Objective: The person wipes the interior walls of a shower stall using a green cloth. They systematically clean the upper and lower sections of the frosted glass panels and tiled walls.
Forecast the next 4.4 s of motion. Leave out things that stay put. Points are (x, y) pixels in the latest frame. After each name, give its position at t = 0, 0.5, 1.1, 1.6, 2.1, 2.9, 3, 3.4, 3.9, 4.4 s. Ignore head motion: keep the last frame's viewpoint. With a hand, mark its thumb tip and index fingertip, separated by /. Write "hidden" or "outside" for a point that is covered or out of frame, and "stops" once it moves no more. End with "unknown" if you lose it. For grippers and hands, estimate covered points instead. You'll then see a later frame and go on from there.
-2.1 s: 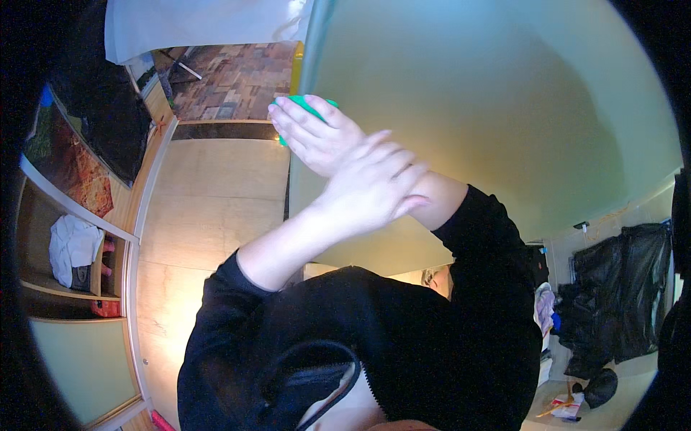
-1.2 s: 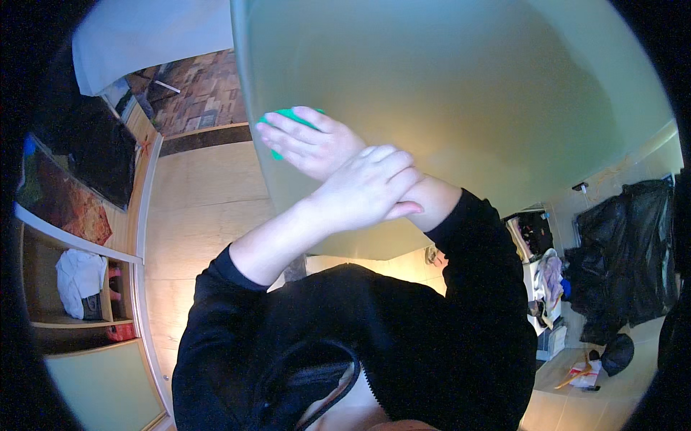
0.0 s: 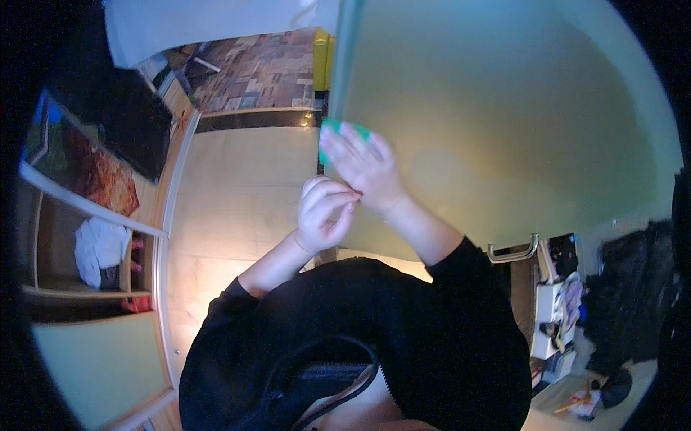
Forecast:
green cloth: (341, 137) (442, 121) (439, 198) (421, 214) (431, 208) (472, 166) (415, 127) (540, 202) (561, 199) (531, 188)
frosted glass door: (448, 151) (420, 147) (411, 151) (408, 131) (411, 125) (436, 120) (449, 118) (466, 123) (501, 141) (514, 153)
left hand: (353, 203)/(355, 198) (339, 176)/(343, 172) (352, 189)/(364, 182) (356, 194)/(372, 172) (353, 195)/(369, 169) (359, 195)/(369, 181) (369, 195)/(379, 181) (414, 207)/(429, 200) (463, 220)/(482, 218) (487, 231)/(511, 226)
right hand: (341, 162)/(327, 143) (422, 133)/(430, 108) (419, 193)/(447, 194) (410, 204)/(434, 212) (415, 200)/(441, 207) (448, 161)/(483, 167) (394, 142)/(416, 120) (530, 195)/(550, 203) (551, 198)/(573, 200) (521, 193)/(539, 184)

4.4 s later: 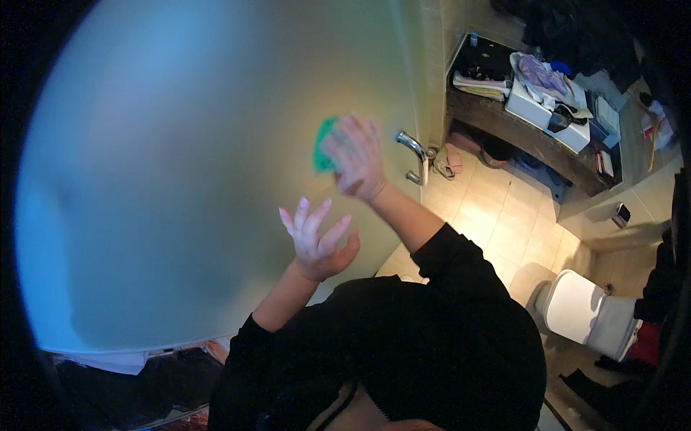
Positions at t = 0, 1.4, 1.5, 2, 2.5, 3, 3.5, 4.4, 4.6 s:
green cloth: (326, 145) (415, 95) (403, 108) (385, 152) (346, 182) (299, 227) (288, 261) (306, 268) (267, 305)
frosted glass door: (265, 178) (272, 167) (275, 166) (278, 170) (245, 186) (239, 213) (243, 218) (248, 232) (247, 240)
left hand: (352, 231)/(346, 216) (353, 231)/(353, 215) (354, 229)/(354, 215) (350, 245)/(351, 231) (309, 276)/(310, 269) (295, 304)/(296, 300) (290, 319)/(289, 315) (276, 335)/(266, 327) (271, 341)/(260, 333)
right hand: (332, 158)/(320, 137) (406, 105)/(423, 87) (392, 123)/(410, 101) (379, 168)/(389, 144) (340, 195)/(349, 174) (301, 238)/(295, 224) (288, 272)/(282, 259) (297, 278)/(312, 262) (267, 317)/(265, 306)

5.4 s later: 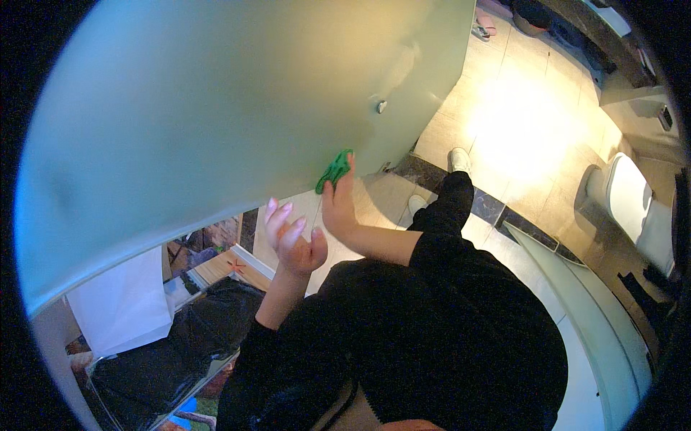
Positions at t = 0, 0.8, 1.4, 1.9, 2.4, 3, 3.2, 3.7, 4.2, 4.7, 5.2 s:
green cloth: (334, 171) (371, 135) (396, 81) (405, 84) (406, 43) (433, 12) (444, 21) outside outside outside outside
frosted glass door: (259, 70) (264, 57) (264, 52) (269, 42) (287, 14) outside outside outside outside outside outside
left hand: (313, 226)/(301, 217) (338, 205)/(335, 193) (345, 207)/(344, 196) (366, 185)/(367, 169) (389, 142)/(390, 120) (429, 65)/(431, 43) (434, 58)/(436, 35) (446, 37)/(448, 12) (454, 32)/(459, 13) (467, 27)/(474, 6) (471, 32)/(475, 15)
right hand: (327, 182)/(347, 155) (362, 139)/(371, 126) (386, 85)/(402, 76) (397, 83)/(401, 80) (396, 55)/(414, 36) (425, 20)/(441, 6) (437, 21)/(445, 19) outside outside outside outside

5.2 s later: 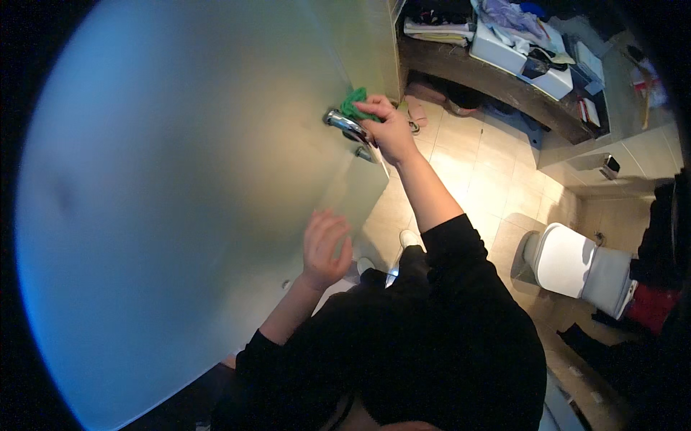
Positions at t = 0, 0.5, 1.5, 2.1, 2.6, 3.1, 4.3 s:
green cloth: (356, 106) (353, 125) (343, 181) (345, 196) (302, 271) (298, 285) (304, 285)
frosted glass door: (221, 183) (234, 183) (232, 183) (229, 209) (225, 224) (225, 235) (220, 232)
left hand: (346, 240)/(347, 227) (364, 209)/(364, 194) (333, 260)/(334, 251) (300, 300)/(302, 296) (291, 308)/(291, 303) (286, 318)/(285, 314) (286, 328)/(287, 325)
right hand: (358, 125)/(352, 107) (359, 142)/(353, 128) (336, 186)/(349, 172) (335, 204)/(350, 189) (295, 276)/(309, 259) (291, 288)/(296, 273) (300, 287)/(305, 275)

